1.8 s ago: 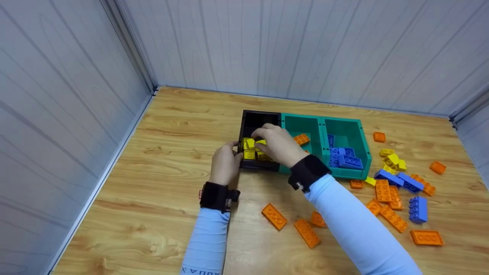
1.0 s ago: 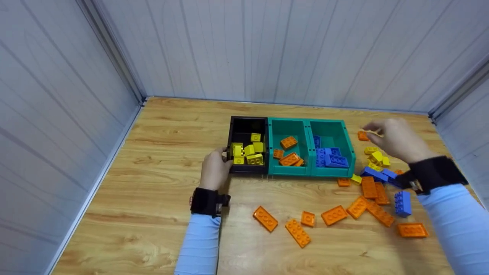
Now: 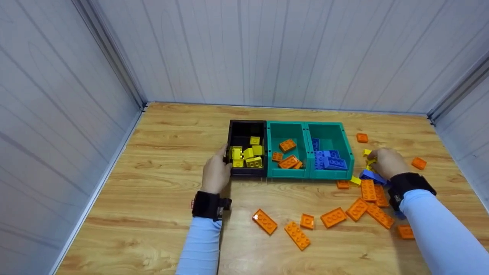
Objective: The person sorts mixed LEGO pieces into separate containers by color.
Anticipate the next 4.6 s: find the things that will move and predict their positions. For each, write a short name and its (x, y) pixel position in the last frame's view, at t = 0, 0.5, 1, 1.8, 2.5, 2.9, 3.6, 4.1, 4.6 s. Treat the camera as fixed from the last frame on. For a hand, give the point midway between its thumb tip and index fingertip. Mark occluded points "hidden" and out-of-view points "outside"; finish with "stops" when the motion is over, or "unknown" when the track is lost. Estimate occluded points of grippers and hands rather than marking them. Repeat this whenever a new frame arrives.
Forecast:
long yellow brick: (371, 161) (378, 151) (328, 133) (247, 159) (255, 164) stops
small square orange plate: (307, 222) (307, 222) (307, 222) (307, 222) (307, 222) (307, 222) (308, 216) (313, 202) (306, 175)
right hand: (367, 160) (368, 150) (322, 133) (242, 156) (264, 165) (291, 202) (301, 219) (305, 201) (297, 173)

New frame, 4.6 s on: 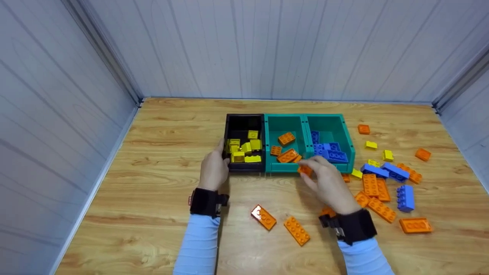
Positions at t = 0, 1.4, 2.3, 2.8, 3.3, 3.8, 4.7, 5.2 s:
small square orange plate: (305, 170) (281, 154) stops
long orange plate: (264, 217) (262, 216) (269, 214) (286, 192) (302, 178) (321, 168) (278, 133) (273, 137)
right hand: (296, 168) (257, 215) (268, 216) (282, 196) (299, 182) (317, 172) (276, 134) (274, 134)

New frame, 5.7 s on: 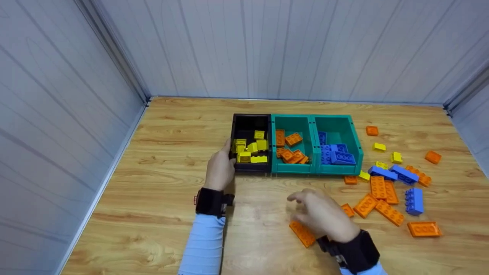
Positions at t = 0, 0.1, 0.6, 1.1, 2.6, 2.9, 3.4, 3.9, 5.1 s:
long orange plate: (303, 234) (303, 234) (298, 225) (301, 219) (289, 142) (288, 143) (293, 145) stops
long orange plate: (345, 212) (345, 212) (345, 212) (345, 212) (345, 212) (345, 212) (345, 212) (345, 212) (335, 213)
right hand: (286, 204) (287, 213) (295, 226) (298, 219) (283, 140) (286, 141) (309, 166) (327, 194) (323, 210)

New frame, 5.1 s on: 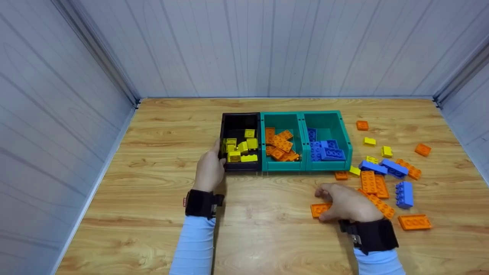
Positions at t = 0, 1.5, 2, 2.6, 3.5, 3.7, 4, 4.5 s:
long orange plate: (322, 210) (276, 137) (273, 149) stops
long orange plate: (353, 197) (353, 197) (353, 197) (353, 197) (350, 197) (349, 197) (345, 197) (341, 192)
right hand: (313, 207) (276, 141) (277, 141) (341, 171) (341, 198) (339, 199) (336, 199) (330, 192)

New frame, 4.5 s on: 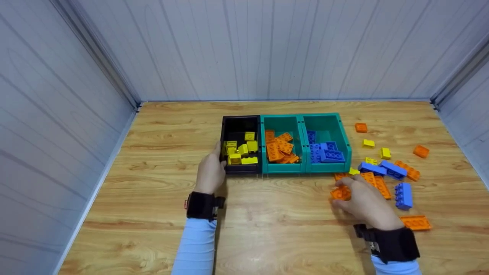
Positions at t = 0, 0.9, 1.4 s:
long orange plate: (341, 193) (304, 175) (280, 130)
right hand: (330, 193) (298, 174) (276, 133)

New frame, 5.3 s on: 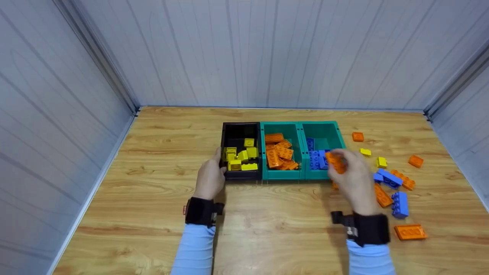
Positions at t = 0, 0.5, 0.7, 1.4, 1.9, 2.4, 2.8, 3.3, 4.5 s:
long orange plate: (335, 161) (295, 149) (285, 152) (283, 158) (283, 158) (283, 158) (283, 158) (283, 158) hidden
small square orange plate: (335, 186) (335, 186) (335, 186) (337, 185) (338, 185) (333, 193) (326, 193) (323, 175) (272, 154)
right hand: (329, 159) (288, 147) (281, 148) (301, 152) (331, 181) (327, 194) (320, 192) (315, 175) (267, 154)

